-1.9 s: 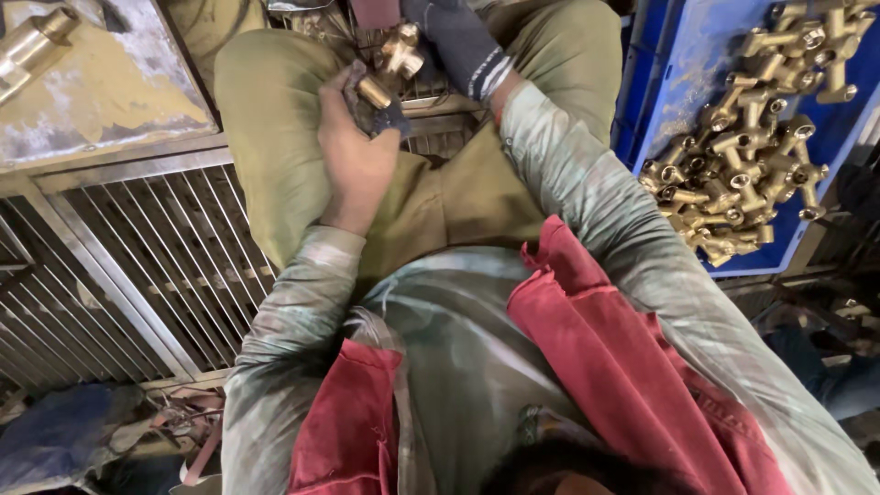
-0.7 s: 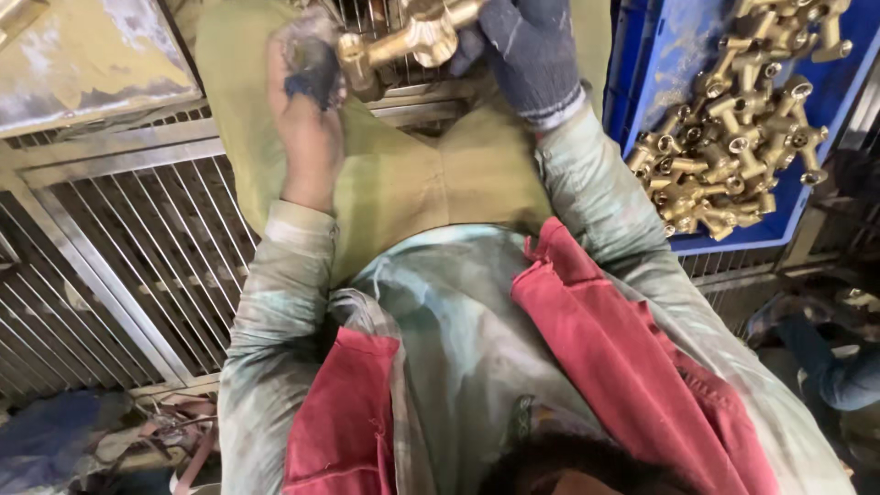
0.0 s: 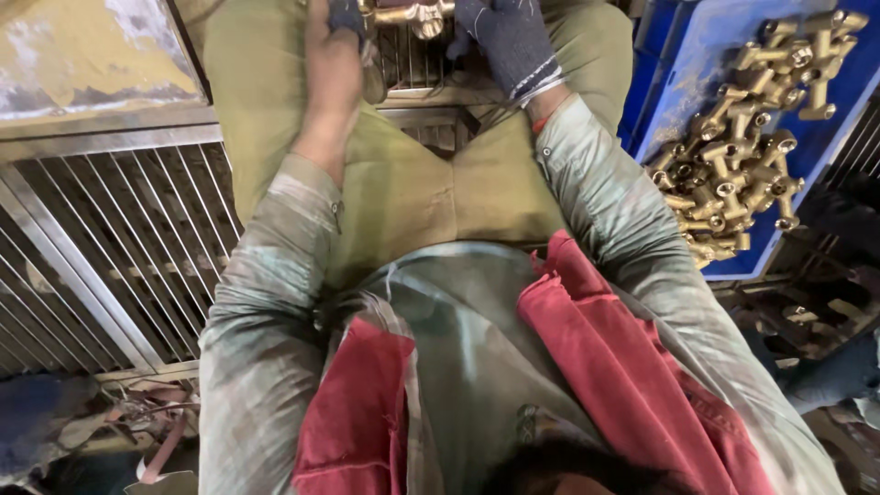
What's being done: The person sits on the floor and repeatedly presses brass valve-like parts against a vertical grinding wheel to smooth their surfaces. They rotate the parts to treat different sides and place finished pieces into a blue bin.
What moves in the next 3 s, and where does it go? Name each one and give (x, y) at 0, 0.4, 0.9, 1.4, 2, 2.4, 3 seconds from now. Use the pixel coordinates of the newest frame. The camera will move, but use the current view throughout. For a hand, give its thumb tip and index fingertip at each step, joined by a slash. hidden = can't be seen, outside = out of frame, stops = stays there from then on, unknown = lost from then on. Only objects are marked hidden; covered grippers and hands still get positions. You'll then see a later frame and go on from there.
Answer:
brass valve body: (424, 15) (432, 20) (474, 123) (455, 40) (465, 36) (442, 24) (448, 9)
left hand: (350, 33)/outside (360, 18)/(366, 6) (423, 40)/(431, 17) (393, 6)/outside (421, 17)/(427, 8) (387, 23)/(378, 1) (386, 30)/outside
right hand: (464, 13)/(466, 25) (470, 4)/(475, 35) (531, 113)/(470, 82) (510, 93)/(528, 33) (504, 56)/(524, 19) (506, 26)/(505, 24) (522, 33)/outside

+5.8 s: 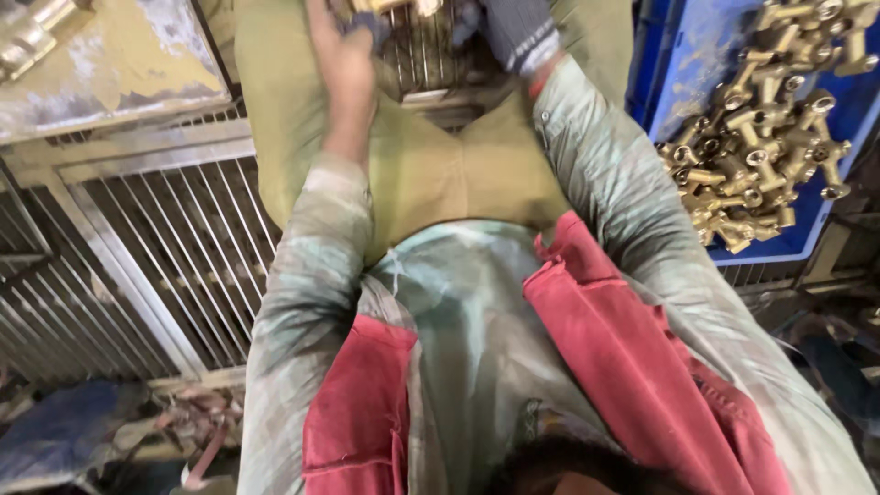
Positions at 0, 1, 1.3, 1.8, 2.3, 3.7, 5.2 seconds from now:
brass valve body: (421, 4) (424, 9) (424, 11) (480, 79) (464, 58) (451, 52) hidden
left hand: (366, 25)/outside (357, 37)/outside (352, 13)/(359, 3) (473, 164)/(461, 126) (410, 89)/(430, 29) (384, 99)/(399, 72) (186, 88)/(201, 106)
right hand: outside/(465, 1) (455, 5)/(461, 13) outside/(459, 0) (476, 135)/(474, 93) (478, 84)/(495, 41) (466, 80)/(473, 59) unknown

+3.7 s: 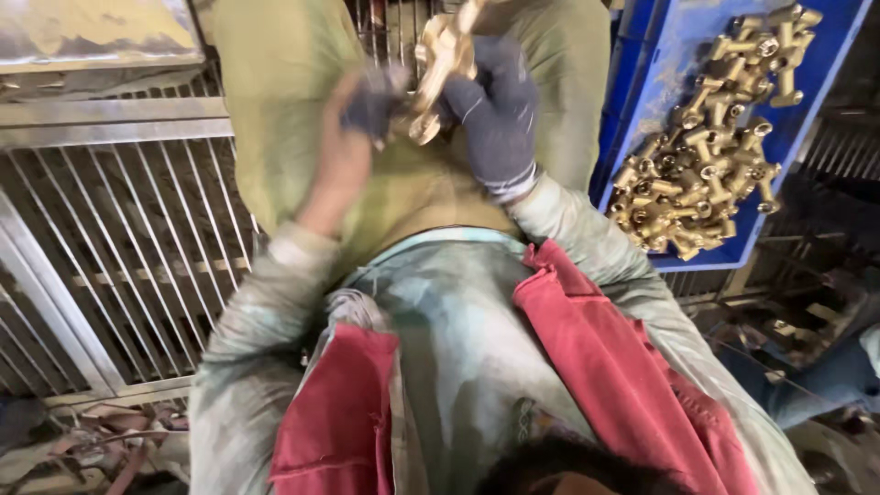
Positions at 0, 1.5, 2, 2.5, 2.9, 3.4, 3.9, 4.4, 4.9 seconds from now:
brass valve body: hidden hidden hidden hidden (487, 85) (432, 108) (454, 94) (449, 93) (436, 55)
left hand: (373, 93)/(389, 68) (157, 65)/(172, 86) (186, 34)/(203, 49) (264, 57)/(279, 47) (376, 23)/(392, 14) (380, 45)/(391, 35) (386, 76)/(407, 71) (404, 107)/(421, 67) (387, 72)/(398, 36)

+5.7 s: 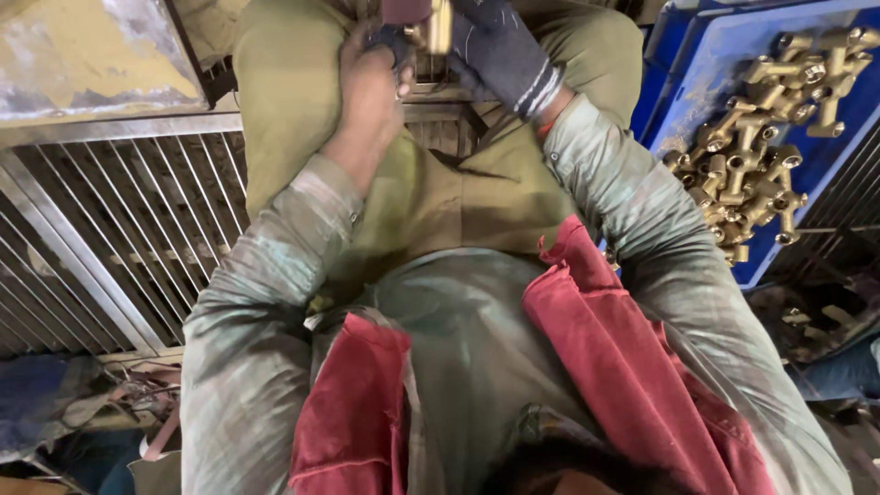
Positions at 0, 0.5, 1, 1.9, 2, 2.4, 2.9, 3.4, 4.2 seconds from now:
brass valve body: (435, 19) (474, 46) (450, 80) (402, 21) (406, 29) (454, 23) (447, 19) (426, 22) outside
left hand: (390, 54)/(392, 21) (406, 98)/(428, 77) (353, 57)/(370, 47) (362, 32)/(354, 9) (387, 46)/(371, 19) (384, 38)/(376, 8) outside (350, 27)/(372, 27) outside
right hand: (451, 36)/(451, 46) (482, 90)/(494, 54) (539, 79)/(537, 52) outside outside outside/(496, 9) (485, 11)/(483, 12) outside/(489, 13) outside

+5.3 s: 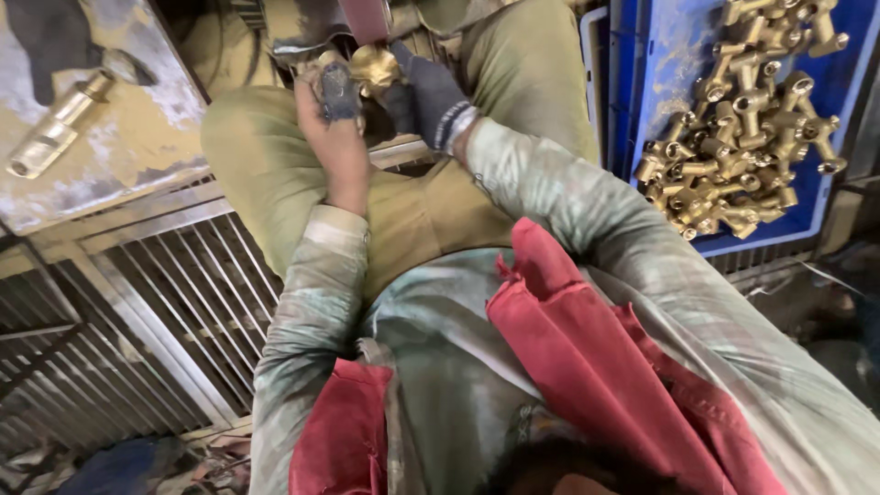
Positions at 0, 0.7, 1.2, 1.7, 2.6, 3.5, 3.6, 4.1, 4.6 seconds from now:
brass valve body: (373, 67) (401, 59) (431, 100) (387, 83) (369, 70) (397, 64) (391, 71) (348, 65) (373, 72)
left hand: (338, 81)/(332, 71) (343, 80)/(350, 71) (392, 72)/(403, 75) (321, 92)/(339, 82) (350, 83)/(327, 65) (359, 42)/(382, 39) (365, 52)/(387, 52) (292, 70)/(286, 46) (337, 99)/(322, 76)
right hand: (404, 51)/(397, 59) (431, 35)/(435, 37) (452, 84)/(449, 61) (439, 55)/(436, 41) (400, 27)/(375, 49) (414, 60)/(420, 55) (401, 76)/(411, 63) (401, 35)/(398, 50) (418, 36)/(413, 53)

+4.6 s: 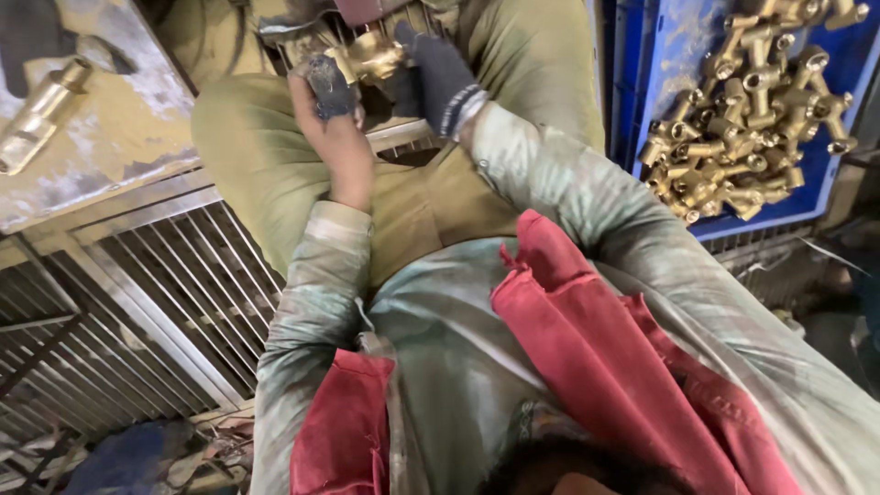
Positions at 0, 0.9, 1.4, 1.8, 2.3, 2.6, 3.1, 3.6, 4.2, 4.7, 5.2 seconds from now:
brass valve body: (373, 58) (424, 51) (460, 130) (410, 147) (383, 74) (375, 76) (380, 58) (379, 61) (412, 104) (388, 58) (383, 58)
left hand: (335, 87)/(319, 62) (341, 80)/(351, 76) (371, 133)/(365, 110) (378, 168)/(385, 120) (354, 93)/(352, 65) (353, 93)/(351, 64) (354, 81)/(358, 56) (358, 78)/(357, 57) (372, 120)/(388, 82) (359, 85)/(356, 58) (360, 74)/(357, 50)
right hand: (420, 19)/(414, 36) (460, 85)/(452, 44) (463, 178)/(463, 89) (413, 183)/(403, 116) (387, 101)/(377, 57) (385, 84)/(388, 67) (395, 92)/(382, 32) (383, 56)/(398, 76) (432, 121)/(421, 78) (409, 63)/(398, 37) (394, 49)/(402, 68)

